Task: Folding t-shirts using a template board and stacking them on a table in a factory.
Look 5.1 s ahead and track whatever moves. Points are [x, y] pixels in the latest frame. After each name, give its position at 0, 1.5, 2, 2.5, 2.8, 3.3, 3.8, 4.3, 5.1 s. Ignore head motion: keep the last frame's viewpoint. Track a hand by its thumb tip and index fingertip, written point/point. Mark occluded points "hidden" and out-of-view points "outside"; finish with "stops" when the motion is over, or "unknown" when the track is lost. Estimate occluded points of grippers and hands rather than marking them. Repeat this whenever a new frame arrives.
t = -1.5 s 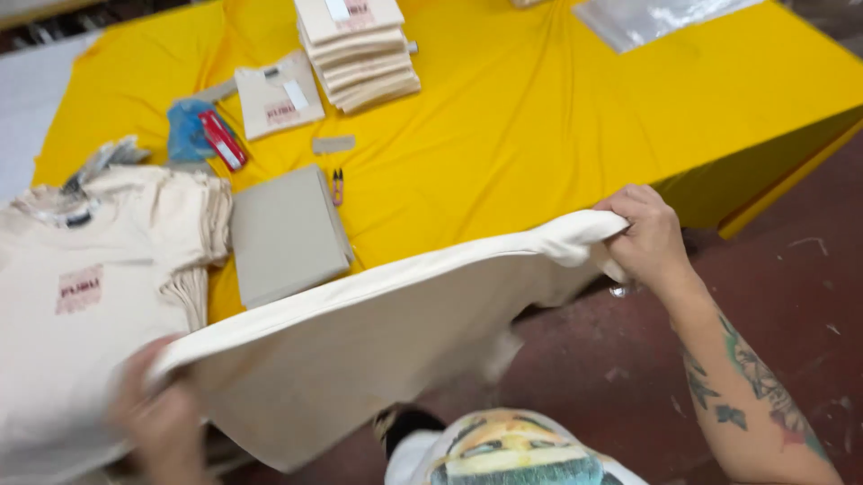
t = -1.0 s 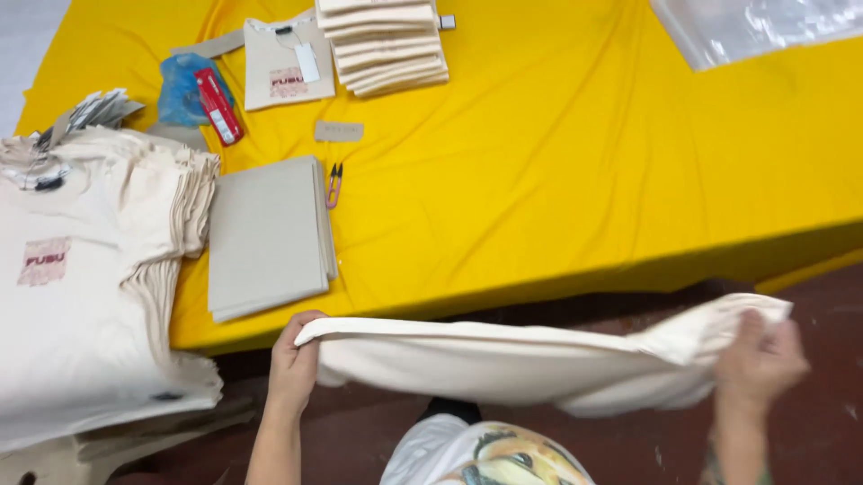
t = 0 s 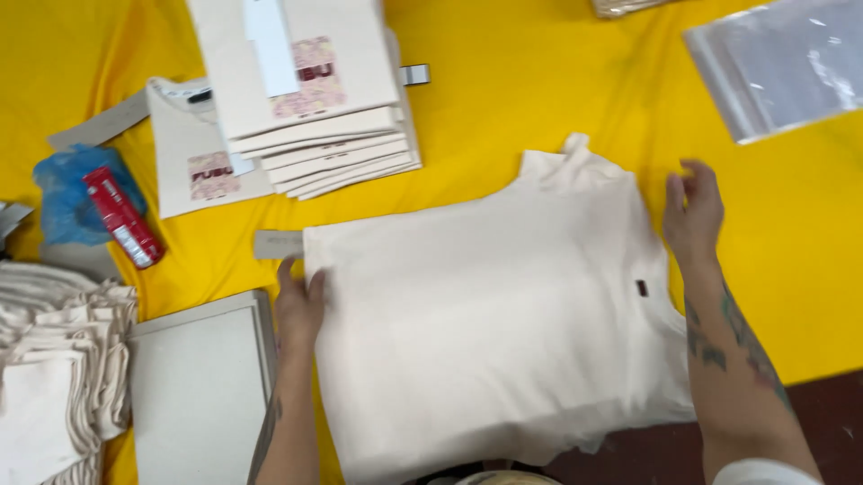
cream t-shirt: [492, 330] [504, 313] stops
left hand: [320, 274]/[296, 260] [267, 387]/[234, 385] [255, 386]/[242, 387] [256, 386]/[234, 389] [261, 375]/[236, 389] [258, 379]/[241, 380] [249, 386]/[251, 393] [262, 400]/[238, 384] [272, 450]/[236, 412]
right hand: [675, 181]/[683, 169] [633, 213]/[666, 205] [582, 281]/[596, 243] [580, 278]/[595, 242] [585, 281]/[600, 244] [586, 281]/[601, 242] stops

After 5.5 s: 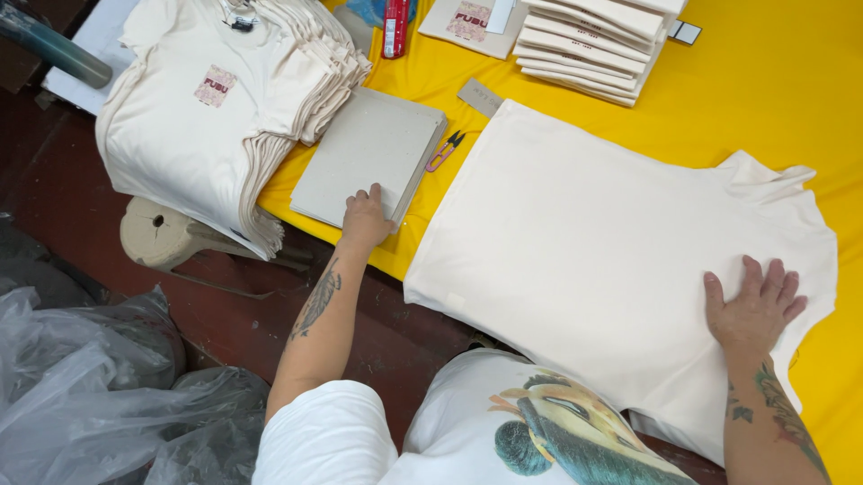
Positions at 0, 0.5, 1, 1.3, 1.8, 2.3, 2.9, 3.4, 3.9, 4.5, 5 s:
cream t-shirt: [610, 265] [610, 265] [610, 265] [610, 265] [610, 265] [610, 265] [610, 265] [610, 265] [602, 267] [585, 279] [600, 288]
grey cardboard template sheet: [367, 159] [365, 157] [614, 285] [650, 312] [708, 313] [725, 316] [711, 315] [704, 316] [714, 320] [665, 333] [665, 333]
left hand: [394, 225]/[376, 188] [374, 199]/[377, 196] [565, 321]/[570, 314] [705, 287]/[721, 251] [770, 285]/[778, 275] [781, 284]/[803, 274] [769, 274]/[800, 274] [759, 274]/[788, 277] [759, 224]/[783, 196] [699, 302]/[725, 292] [689, 327]/[695, 311]
right hand: [710, 276]/[749, 258] [714, 274]/[754, 253] [677, 335]/[669, 325] [708, 373]/[705, 359] [755, 437]/[779, 444] [729, 362]/[760, 350] [721, 326]/[757, 310] [720, 322]/[756, 308] [726, 322]/[757, 308] [733, 327]/[744, 310] [724, 323]/[758, 320]

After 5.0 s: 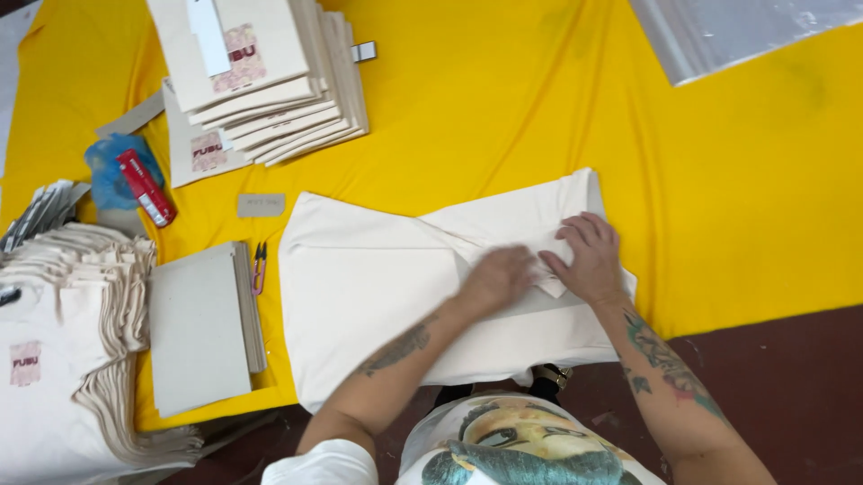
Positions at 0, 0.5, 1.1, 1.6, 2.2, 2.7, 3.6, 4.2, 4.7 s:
cream t-shirt: [445, 290] [454, 295] [457, 291] [442, 295] [453, 292] [441, 280] [441, 277] [446, 265] [432, 272]
left hand: [524, 270]/[524, 252] [307, 248]/[310, 237] [297, 254]/[280, 253] [423, 266]/[429, 240] [518, 401]/[502, 386] [480, 276]/[506, 269] [550, 265]/[556, 244] [276, 319]/[276, 306] [279, 309]/[276, 303]
right hand: [540, 251]/[557, 233] [546, 254]/[555, 225] [537, 257]/[546, 220] [542, 256]/[553, 217] [542, 269]/[556, 224] [550, 255]/[566, 243] [557, 245]/[562, 233] [563, 231]/[558, 219] [557, 233]/[553, 220]

